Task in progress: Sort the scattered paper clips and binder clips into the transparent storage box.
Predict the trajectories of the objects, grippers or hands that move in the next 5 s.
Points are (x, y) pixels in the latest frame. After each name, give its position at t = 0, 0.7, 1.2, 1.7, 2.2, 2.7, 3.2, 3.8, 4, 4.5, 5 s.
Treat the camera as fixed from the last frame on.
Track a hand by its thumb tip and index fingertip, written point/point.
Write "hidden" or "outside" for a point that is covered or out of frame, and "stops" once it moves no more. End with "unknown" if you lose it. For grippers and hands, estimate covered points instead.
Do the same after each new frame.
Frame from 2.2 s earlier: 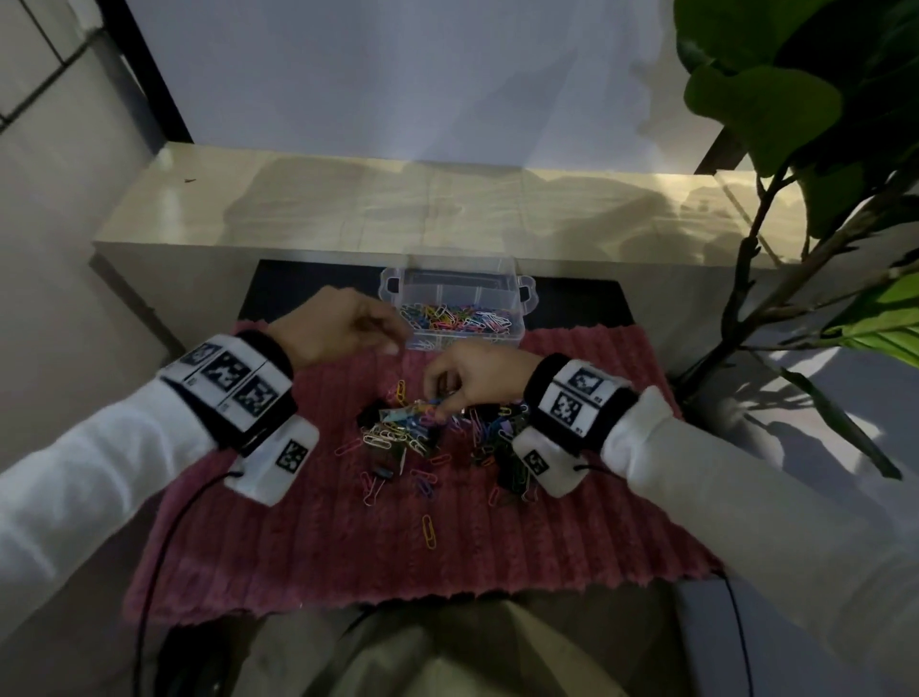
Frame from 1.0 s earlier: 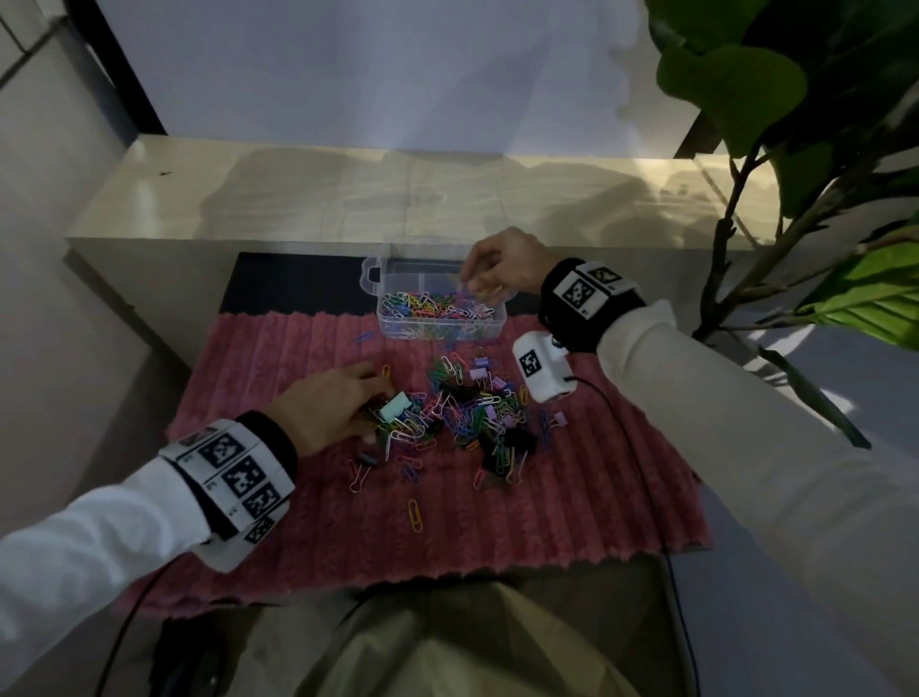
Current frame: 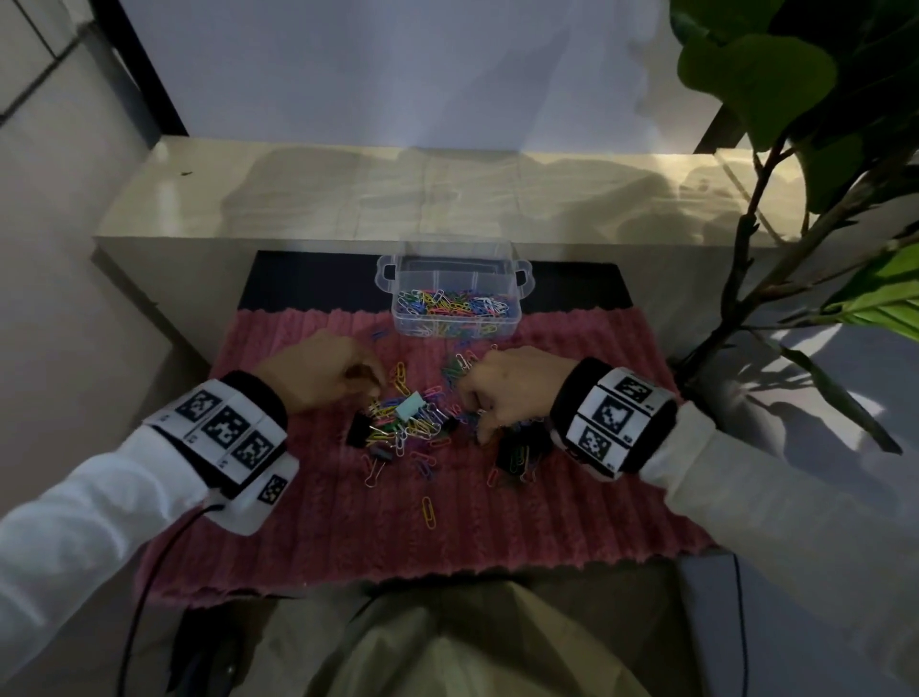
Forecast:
mint green binder clip: (409, 407) (490, 415) (495, 420) (502, 428) stops
large black binder clip: (359, 430) (326, 429) (383, 487) stops
bunch of yellow paper clips: hidden hidden hidden (392, 411) (379, 374) (403, 271) hidden hidden hidden hidden hidden
bunch of colored paper clips: hidden hidden hidden hidden hidden hidden hidden hidden hidden (398, 400) (417, 254)
left hand: (379, 392)/(385, 390) (359, 434)/(363, 402) (322, 391)/(336, 372) (385, 420)/(393, 399) (371, 380)/(379, 366) (402, 279)/(403, 275) (421, 295)/(438, 282) (398, 468)/(362, 421) (426, 460)/(396, 407) (392, 415)/(400, 404) (420, 271)/(425, 266)
right hand: (474, 431)/(473, 402) (495, 431)/(480, 409) (407, 459)/(390, 387) (422, 409)/(417, 400) (457, 312)/(457, 305) (503, 281)/(486, 286) (504, 317)/(486, 325) (424, 468)/(397, 396) (422, 435)/(404, 414) (435, 396)/(427, 383) (472, 269)/(471, 260)

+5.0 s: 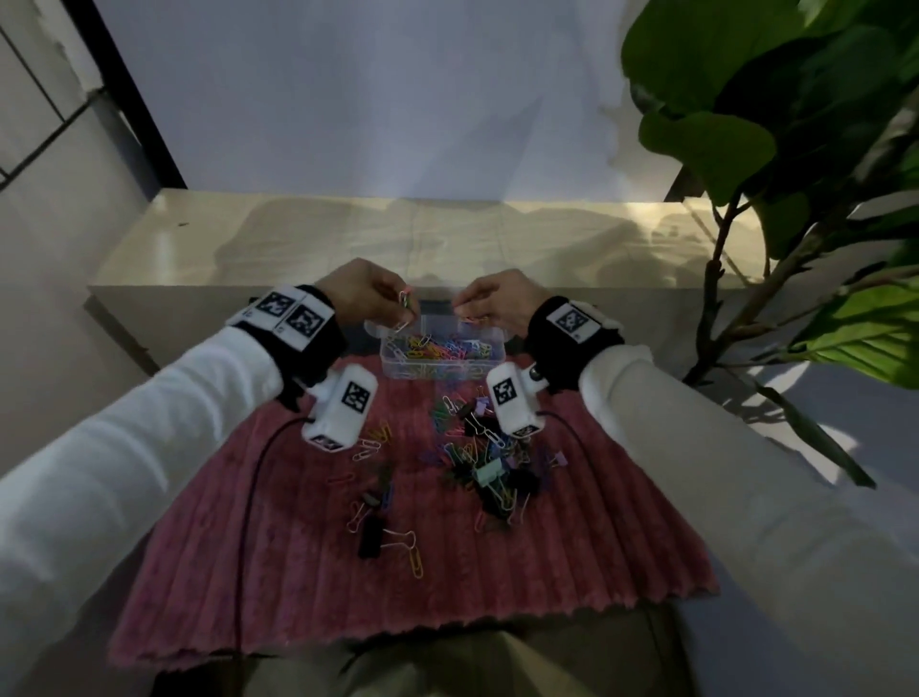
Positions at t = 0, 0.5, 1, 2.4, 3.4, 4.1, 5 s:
white paper clip: hidden hidden (363, 446) (363, 446) (363, 446) hidden (304, 502)
bunch of pink and white paper clips: hidden hidden hidden (469, 381) (449, 318) hidden hidden
left hand: (408, 319)/(412, 315) (432, 319)/(433, 311) (322, 471)/(377, 430) (413, 321)/(419, 318) (359, 460)/(361, 365) (394, 445)/(391, 380) (333, 502)/(334, 495)
right hand: (458, 316)/(456, 308) (481, 339)/(469, 346) (493, 436)/(482, 441) (472, 386)/(467, 379) (456, 308)/(449, 302) (520, 443)/(508, 447) (427, 537)/(426, 527)

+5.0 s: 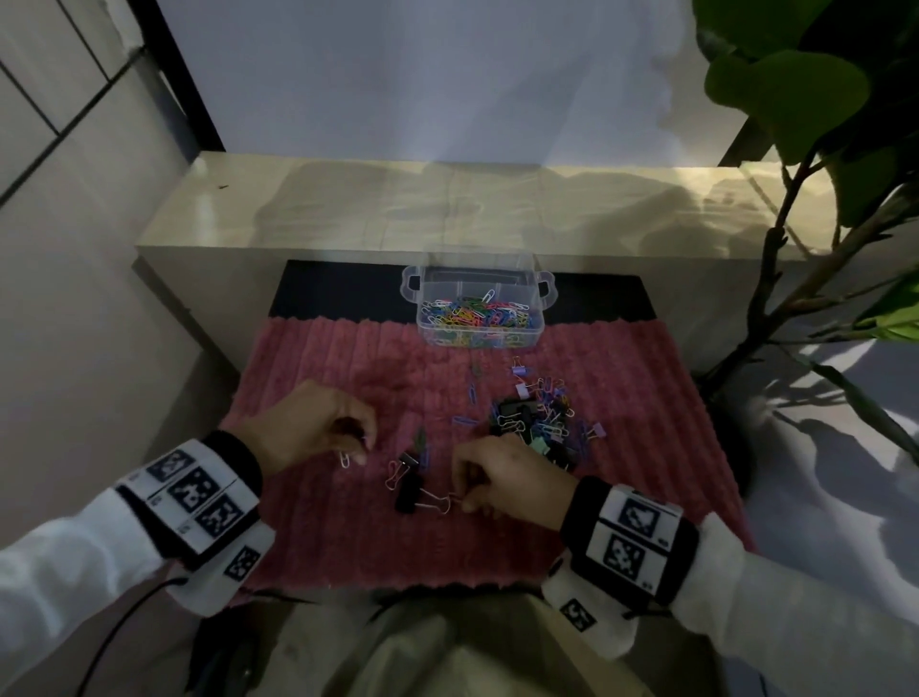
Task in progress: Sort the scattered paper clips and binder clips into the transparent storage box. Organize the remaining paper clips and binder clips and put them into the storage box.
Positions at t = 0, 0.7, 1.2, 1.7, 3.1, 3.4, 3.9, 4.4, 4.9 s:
mint green binder clip: (538, 446) (538, 446) (538, 446) (538, 446) (538, 446) (538, 446) (538, 446) (535, 418) (461, 430)
white paper clip: (345, 458) (364, 474) (360, 469) (359, 470) (374, 356) (449, 291) hidden hidden hidden
left hand: (371, 460)/(373, 453) (390, 474)/(388, 470) (373, 431)/(392, 413) (359, 472)/(371, 467) (376, 374)/(379, 371) (444, 295)/(440, 290) (467, 292)/(470, 292) (530, 423)/(516, 375) (450, 415)/(475, 426)
right hand: (463, 499)/(461, 489) (429, 457)/(426, 448) (487, 347)/(473, 349) (465, 399)/(462, 390) (532, 278)/(514, 284) (567, 359)/(556, 356) (532, 471)/(483, 406) (520, 382)/(518, 374) (554, 418)/(538, 414)

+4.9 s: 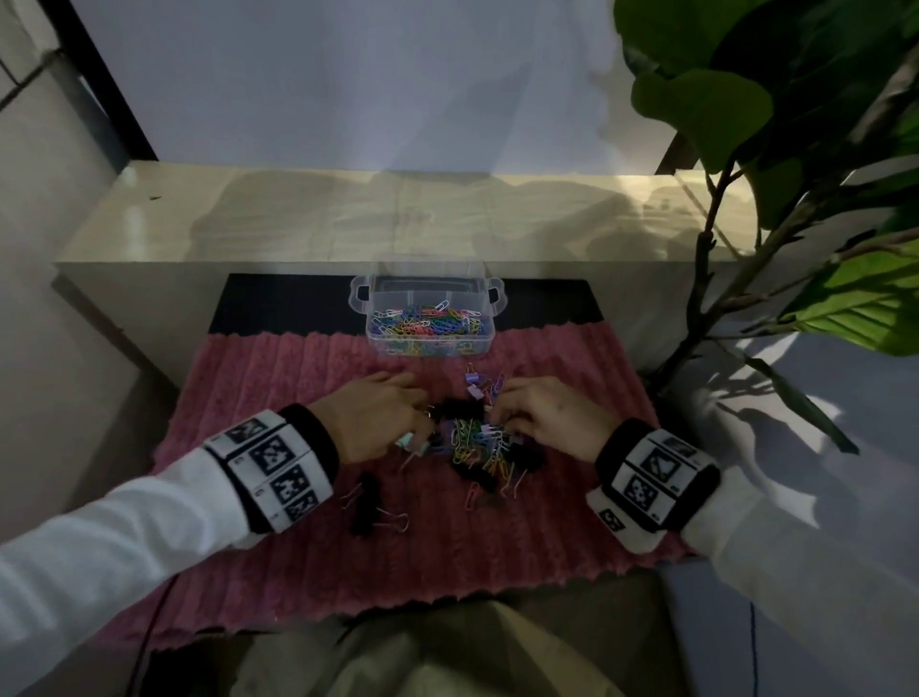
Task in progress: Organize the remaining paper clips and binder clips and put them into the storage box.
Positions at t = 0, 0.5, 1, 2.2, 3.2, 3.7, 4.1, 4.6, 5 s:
mint green binder clip: (412, 443) (394, 445) (377, 448) stops
large black binder clip: (459, 410) (452, 409) (445, 408) hidden (449, 425) stops
small black binder clip: hidden hidden hidden (481, 479) (481, 479) (481, 479) (481, 479) (481, 479) (461, 487)
bunch of yellow and green paper clips: hidden hidden hidden (477, 395) (474, 352) (466, 351) hidden hidden hidden
blue paper clip: hidden hidden hidden (452, 429) (429, 376) hidden hidden hidden hidden
left hand: (402, 427)/(429, 437) (452, 434)/(458, 415) (416, 421)/(423, 404) (440, 436)/(442, 430) (426, 388)/(431, 390) (397, 334)/(402, 329) (405, 298)/(415, 293) (437, 448)/(454, 433) (465, 488)/(478, 470)
right hand: (507, 424)/(492, 420) (490, 463)/(468, 409) (480, 441)/(477, 414) (480, 405)/(485, 396) (477, 370)/(486, 366) (474, 364)/(478, 359) (451, 294)/(446, 294) (493, 363)/(482, 365) (513, 500)/(484, 434)

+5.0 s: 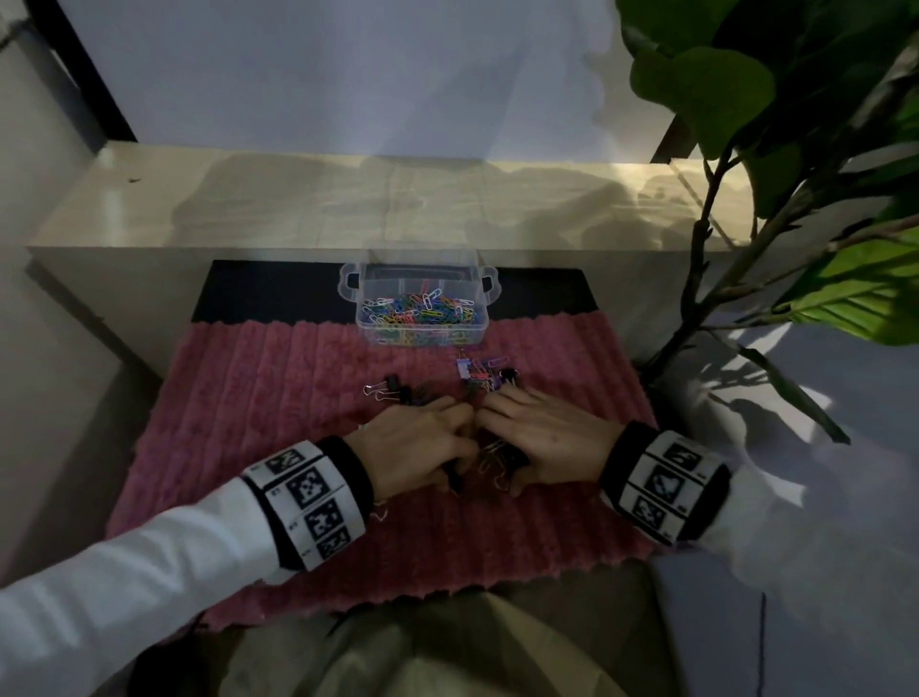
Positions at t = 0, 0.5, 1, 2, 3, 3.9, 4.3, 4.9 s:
small black binder clip: (454, 479) (398, 480) stops
left hand: (458, 480)/(471, 461) (433, 457)/(445, 426) (450, 421)/(466, 401) (452, 438)/(459, 434) (375, 306)/(392, 296) (475, 390)/(501, 368) (428, 411)/(435, 388) (435, 365)/(456, 345)
right hand: (507, 491)/(477, 425) (499, 434)/(478, 424) (485, 452)/(476, 404) (478, 325)/(477, 317) (533, 390)/(517, 389) (533, 384)/(526, 373) (500, 418)/(495, 390) (500, 387)/(491, 383)

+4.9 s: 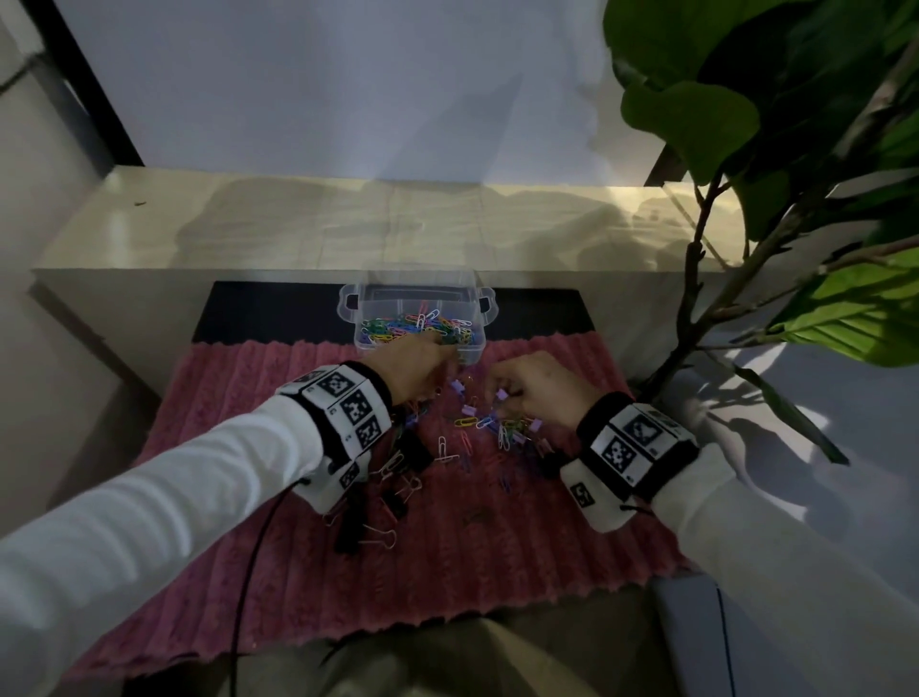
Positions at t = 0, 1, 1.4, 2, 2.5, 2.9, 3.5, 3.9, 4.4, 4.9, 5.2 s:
bunch of blue and white paper clips: hidden (503, 409) (507, 379) (503, 359) (428, 319) hidden hidden hidden hidden hidden hidden
left hand: (432, 386)/(454, 365) (464, 434)/(463, 424) (445, 443)/(448, 440) (449, 457)/(449, 425) (428, 370)/(429, 363) (384, 319)/(381, 311) (445, 424)/(460, 419) (476, 536)/(460, 449) (460, 464)/(465, 438) (472, 431)/(473, 425) (486, 392)/(495, 385)
right hand: (497, 408)/(489, 403) (501, 431)/(492, 421) (503, 399)/(502, 389) (501, 370)/(499, 363) (434, 312)/(435, 309) (482, 300)/(469, 304) (527, 488)/(514, 412) (527, 459)/(505, 412) (543, 419)/(537, 420) (500, 459)/(509, 421) (488, 479)/(487, 444)

